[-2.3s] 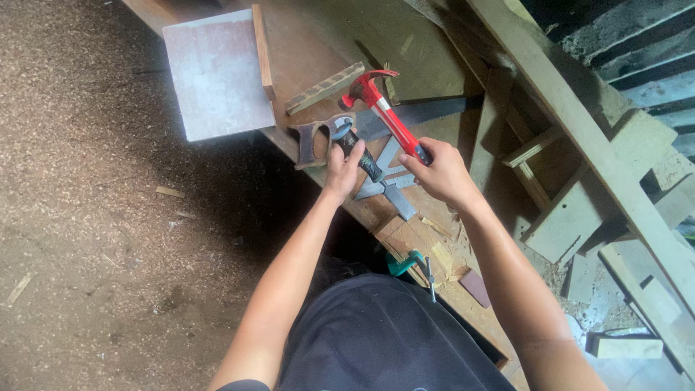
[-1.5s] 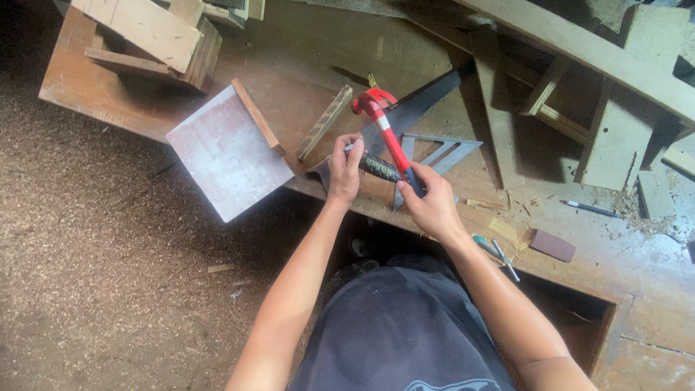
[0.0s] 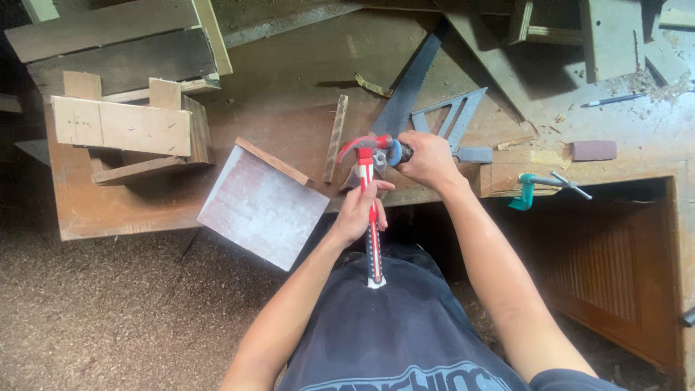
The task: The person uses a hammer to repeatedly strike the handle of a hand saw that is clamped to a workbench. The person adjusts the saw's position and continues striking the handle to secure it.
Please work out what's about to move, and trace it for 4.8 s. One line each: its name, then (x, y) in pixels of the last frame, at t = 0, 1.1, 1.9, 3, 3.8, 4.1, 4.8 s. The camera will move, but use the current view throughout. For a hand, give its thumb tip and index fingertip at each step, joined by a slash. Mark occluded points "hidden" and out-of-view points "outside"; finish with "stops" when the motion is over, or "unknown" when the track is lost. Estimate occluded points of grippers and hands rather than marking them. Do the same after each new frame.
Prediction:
red claw hammer: (369, 195) (346, 197) (336, 199) (346, 196) stops
left hand: (373, 185)/(392, 192) (345, 194)/(353, 216) (331, 190)/(345, 207) (341, 196)/(353, 212) (330, 195)/(348, 211) (336, 196)/(352, 212) (344, 199)/(354, 217)

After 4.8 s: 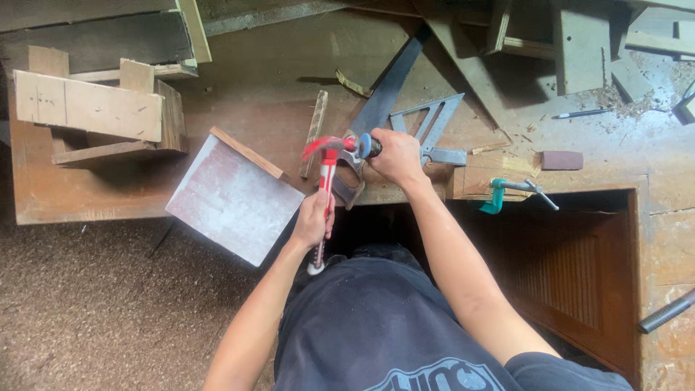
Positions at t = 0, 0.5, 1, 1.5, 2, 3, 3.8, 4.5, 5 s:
left hand: (324, 192)/(333, 211) (322, 191)/(330, 213) (324, 191)/(328, 213) (317, 187)/(325, 209) (316, 185)/(325, 206) (320, 190)/(325, 212) (308, 186)/(323, 206) (321, 189)/(329, 212) (322, 190)/(331, 214)

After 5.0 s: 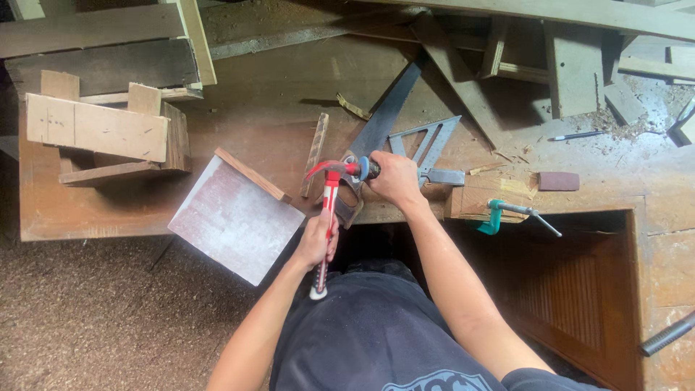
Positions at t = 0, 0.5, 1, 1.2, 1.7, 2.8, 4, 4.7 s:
red claw hammer: (327, 214) (314, 208) (322, 206) (323, 210) (325, 214) (328, 207) stops
left hand: (323, 208)/(332, 232) (304, 202)/(320, 224) (316, 203)/(328, 225) (324, 206)/(332, 228) (324, 210)/(331, 232) (325, 198)/(335, 223) stops

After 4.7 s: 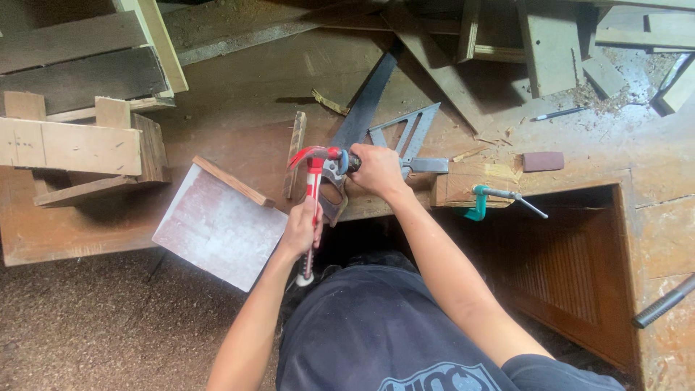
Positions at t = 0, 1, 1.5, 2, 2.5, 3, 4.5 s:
red claw hammer: (312, 201) (295, 179) (316, 181) (325, 173) (307, 174) (302, 202) (306, 215)
chisel with black handle and blue cap: (396, 163) (377, 156) (388, 162) (388, 162) (388, 162) (395, 168) (404, 169)
left hand: (310, 197)/(319, 220) (284, 177)/(307, 190) (323, 188)/(338, 175) (311, 197)/(336, 186) (304, 199)/(312, 211) (309, 227)/(310, 233) (312, 231)/(322, 236)
right hand: (350, 165)/(355, 156) (351, 172)/(364, 137) (322, 218)/(329, 184) (325, 192)/(332, 182) (321, 184)/(327, 179) (363, 169)/(367, 157) (370, 172)/(371, 159)

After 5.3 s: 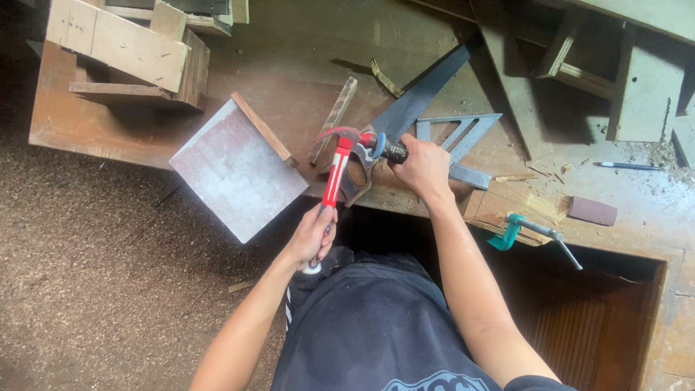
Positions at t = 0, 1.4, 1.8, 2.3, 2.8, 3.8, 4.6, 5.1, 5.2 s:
red claw hammer: (332, 190) (319, 181) (307, 180) (327, 188) (331, 184) (332, 189) (318, 184) (322, 183) (333, 192)
left hand: (332, 207)/(336, 222) (319, 198)/(327, 212) (307, 198)/(318, 211) (328, 204)/(330, 219) (329, 201)/(334, 217) (333, 209)/(334, 222) (316, 201)/(324, 216) (321, 201)/(331, 215) (332, 208)/(336, 224)

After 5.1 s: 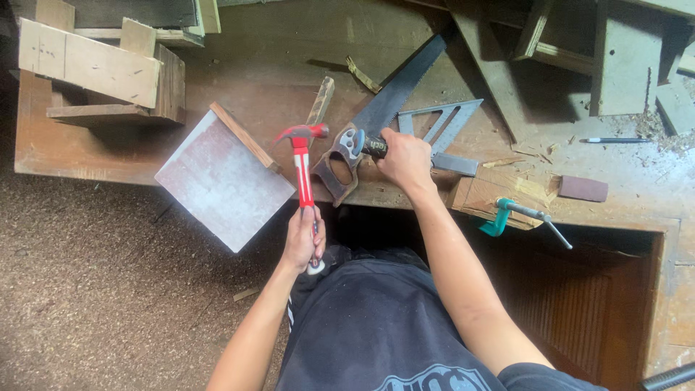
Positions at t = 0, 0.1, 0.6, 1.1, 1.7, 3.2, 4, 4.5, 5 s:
red claw hammer: (304, 187) (317, 195) (301, 179) (314, 188) (314, 193) (303, 188) (300, 185) (310, 194) (288, 175)
left hand: (305, 205)/(316, 218) (317, 212)/(323, 227) (299, 200)/(309, 214) (313, 206)/(318, 221) (313, 210)/(318, 225) (304, 203)/(310, 220) (301, 204)/(311, 218) (307, 207)/(312, 224) (289, 195)/(302, 210)

